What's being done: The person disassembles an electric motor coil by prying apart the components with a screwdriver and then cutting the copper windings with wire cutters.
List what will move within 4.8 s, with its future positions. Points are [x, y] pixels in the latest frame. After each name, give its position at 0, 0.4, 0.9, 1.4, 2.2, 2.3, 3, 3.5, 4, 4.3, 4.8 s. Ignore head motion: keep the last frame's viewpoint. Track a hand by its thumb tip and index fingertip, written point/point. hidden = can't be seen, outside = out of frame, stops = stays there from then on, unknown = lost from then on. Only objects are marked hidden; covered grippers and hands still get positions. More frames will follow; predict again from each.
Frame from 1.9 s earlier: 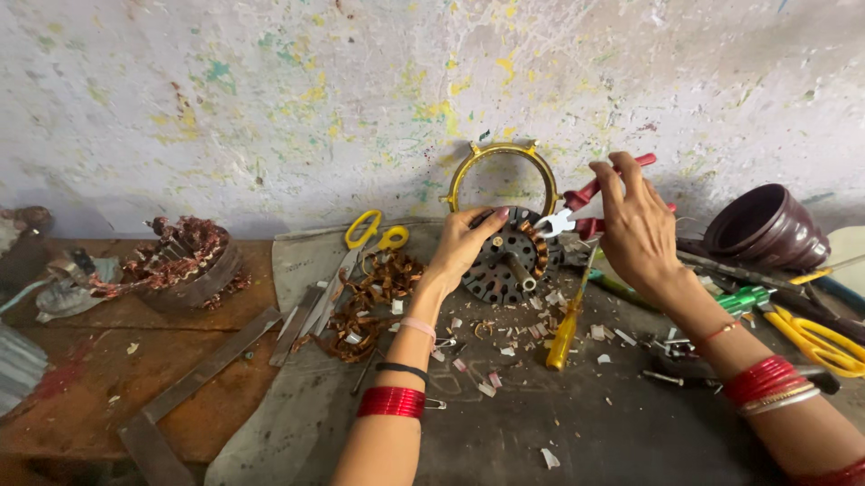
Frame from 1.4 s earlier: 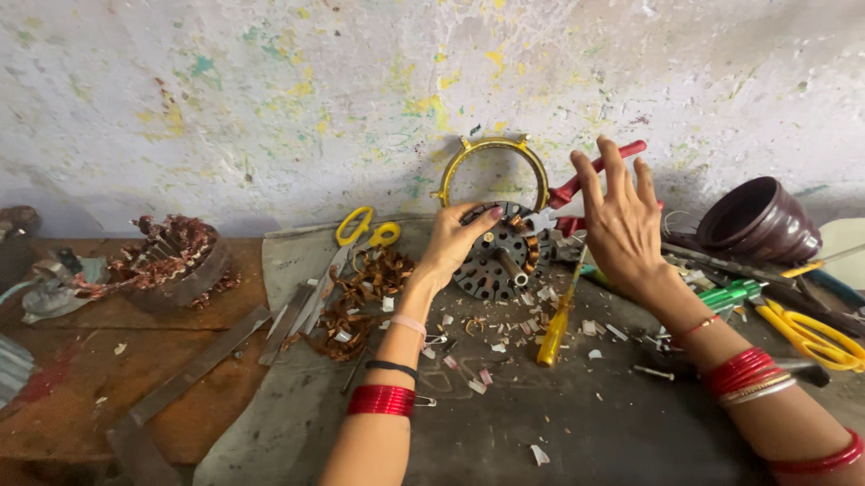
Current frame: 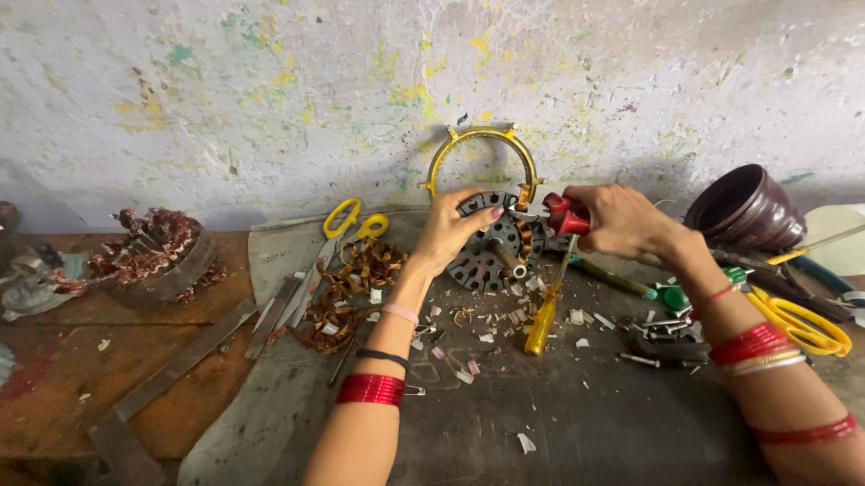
round motor stator with copper windings: [495, 243] [492, 243] [491, 242] [494, 244] [490, 243] [490, 244] [502, 241] [484, 259] [493, 250] [489, 249] [477, 241]
red-handled wire cutters: [562, 215] [555, 206] [560, 197] [563, 202] [568, 217] [567, 217] [579, 164] [436, 168] [581, 179] [585, 243] [572, 210]
left hand: [500, 216]/[499, 201] [496, 212]/[494, 196] [495, 210]/[493, 193] [501, 211]/[501, 208] [506, 215]/[501, 206] [504, 214]/[496, 197] [508, 215]/[504, 202] [496, 210]/[475, 176] [493, 230]/[495, 217] [497, 219]/[494, 214] [483, 213]/[475, 196]
right hand: [581, 238]/[581, 212] [570, 216]/[566, 179] [577, 207]/[566, 153] [581, 199]/[573, 166] [591, 229]/[576, 203] [590, 238]/[571, 213] [568, 187]/[566, 165] [477, 174]/[449, 107] [599, 198]/[589, 157] [614, 250]/[585, 228] [582, 221]/[575, 183]

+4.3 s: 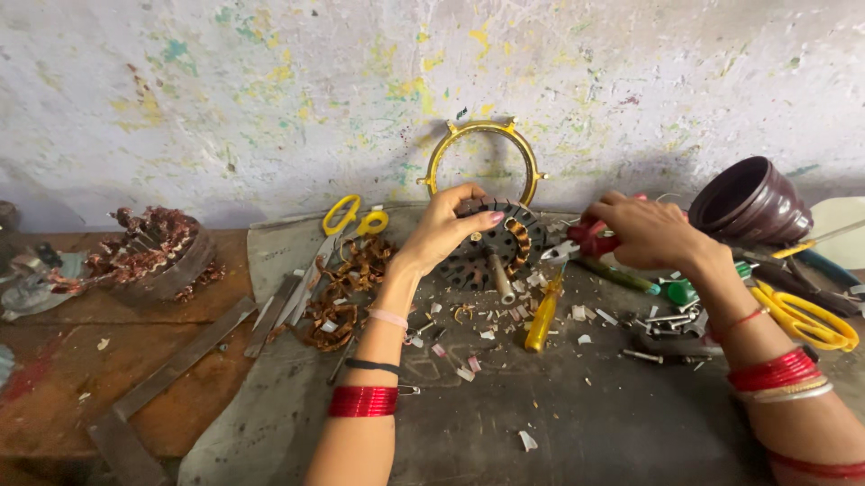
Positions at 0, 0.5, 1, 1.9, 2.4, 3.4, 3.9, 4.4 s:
red-handled wire cutters: [588, 239] [575, 205] [571, 204] [576, 206] [583, 204] [588, 221] [594, 214] [594, 216]
left hand: [497, 216]/[495, 210] [484, 210]/[475, 192] [499, 228]/[487, 197] [504, 227]/[492, 197] [514, 232]/[502, 198] [514, 239]/[505, 207] [512, 235]/[505, 213] [517, 228]/[507, 205]
right hand: [618, 246]/[588, 223] [585, 217]/[577, 177] [584, 218]/[581, 169] [610, 205]/[598, 183] [615, 193]/[614, 182] [610, 220]/[596, 216] [609, 219]/[602, 197] [601, 222]/[619, 198]

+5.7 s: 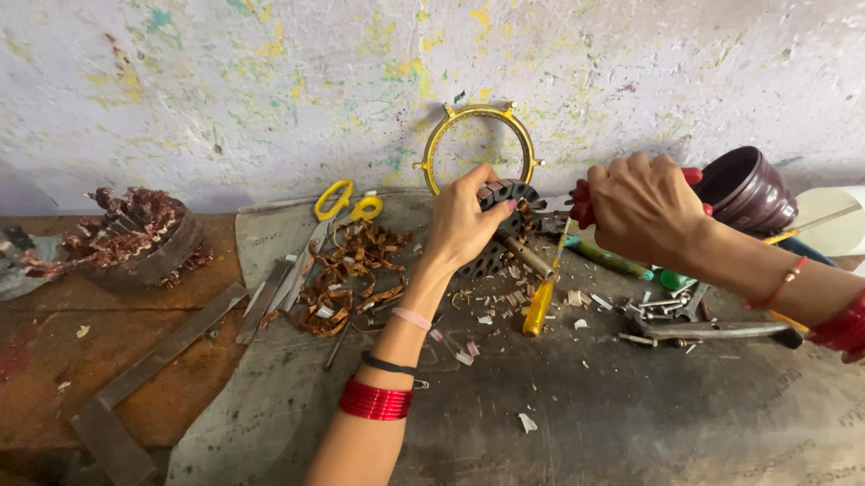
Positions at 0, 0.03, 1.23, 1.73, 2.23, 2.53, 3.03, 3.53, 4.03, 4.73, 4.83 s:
red-handled wire cutters: [584, 203] [583, 202] [586, 202] [619, 188] [592, 200] [590, 199] [593, 208] [596, 209] [598, 195] stops
left hand: [514, 204]/[500, 191] [514, 204]/[500, 191] [504, 208]/[490, 192] [511, 206]/[509, 186] [509, 213]/[507, 191] [510, 213]/[504, 191] [516, 219]/[509, 196] [521, 221]/[518, 199] [521, 215]/[514, 192] stops
right hand: [592, 204]/[620, 193] [589, 204]/[618, 193] [589, 188]/[592, 165] [635, 188]/[650, 170] [616, 215]/[623, 180] [614, 213]/[626, 182] [626, 209]/[631, 188] [601, 215]/[612, 201] [636, 196]/[640, 172] [630, 210]/[626, 183] [625, 207]/[626, 180]

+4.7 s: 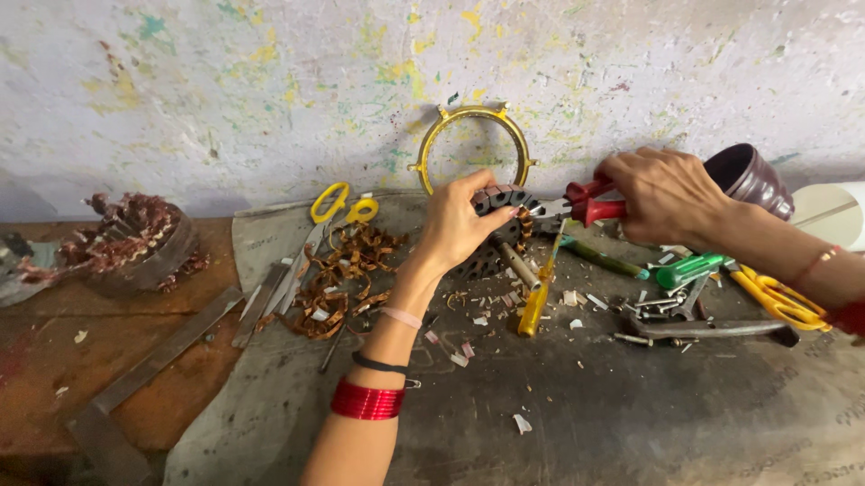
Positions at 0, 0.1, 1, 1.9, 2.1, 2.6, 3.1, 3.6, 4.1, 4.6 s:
red-handled wire cutters: [587, 203] [588, 201] [589, 203] [592, 211] [594, 216] [619, 197] [602, 191] [585, 180] [572, 171] [575, 174]
left hand: [514, 210]/[506, 190] [514, 210]/[502, 194] [513, 214]/[505, 195] [517, 218]/[513, 198] [521, 220]/[516, 199] [513, 201]/[506, 201] [507, 200]/[509, 198] [496, 188]/[496, 184] stops
right hand: [620, 210]/[616, 183] [615, 207]/[616, 180] [602, 219]/[622, 174] [621, 212]/[633, 193] [619, 221]/[618, 204] [621, 223]/[624, 210] [617, 195]/[626, 146] [597, 163]/[599, 129] [572, 166]/[584, 134] [563, 181]/[589, 133]

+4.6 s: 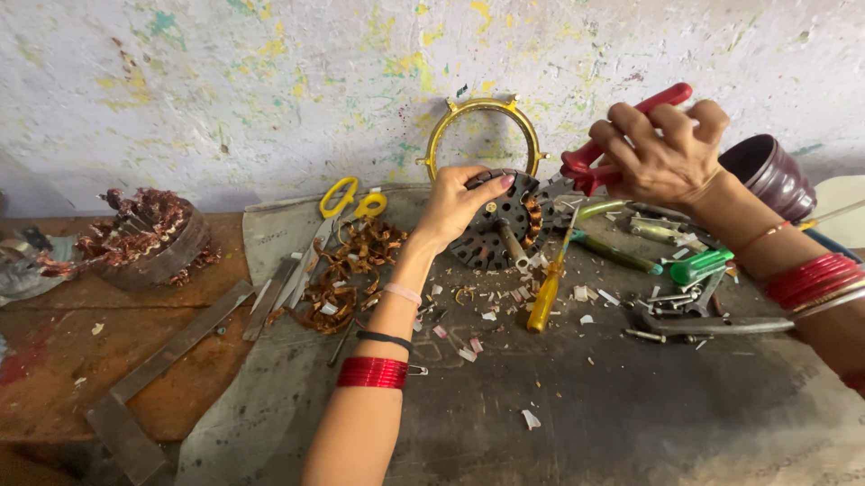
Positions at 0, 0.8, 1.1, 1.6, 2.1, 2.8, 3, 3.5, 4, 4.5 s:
red-handled wire cutters: [587, 169] [589, 175] [592, 172] [620, 197] [597, 193] [587, 190] [590, 190] [593, 194] [595, 199] [599, 212]
right hand: [575, 175]/[602, 126] [606, 165]/[622, 153] [631, 182]/[611, 173] [612, 222]/[638, 217] [592, 209]/[611, 165] [600, 205]/[598, 160] [606, 204]/[611, 159] [617, 199]/[629, 172] [622, 194]/[619, 187] [602, 192]/[611, 178]

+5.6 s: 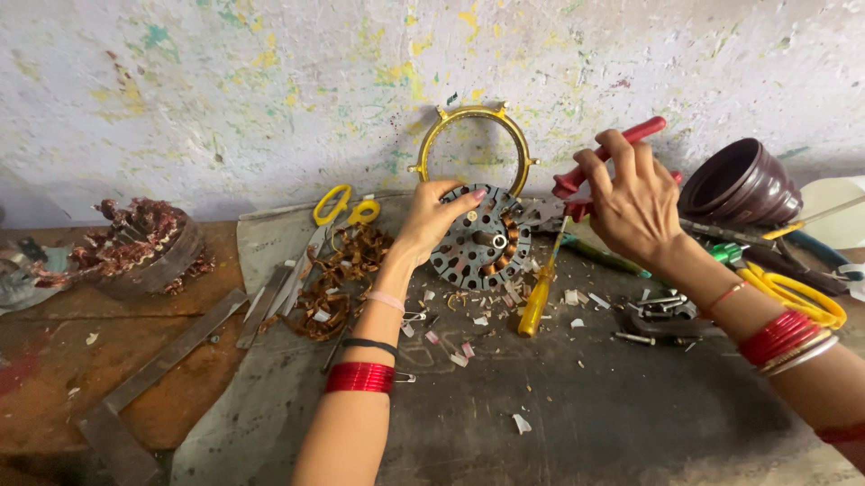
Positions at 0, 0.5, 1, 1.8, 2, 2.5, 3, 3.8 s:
red-handled wire cutters: [577, 192] [570, 189] [565, 193] [558, 194] [559, 194] [562, 198] [566, 204] [587, 218]
left hand: [482, 197]/[479, 195] [490, 198]/[489, 192] [488, 198]/[489, 195] [487, 200]/[485, 193] [489, 202]/[485, 192] [491, 202]/[489, 196] [495, 205]/[491, 203] [513, 213]/[506, 207]
right hand: [591, 193]/[583, 152] [581, 183]/[574, 151] [578, 175]/[572, 153] [553, 182]/[569, 167] [555, 185]/[572, 165] [555, 180]/[574, 167] [571, 199]/[587, 185] [625, 229]/[595, 206]

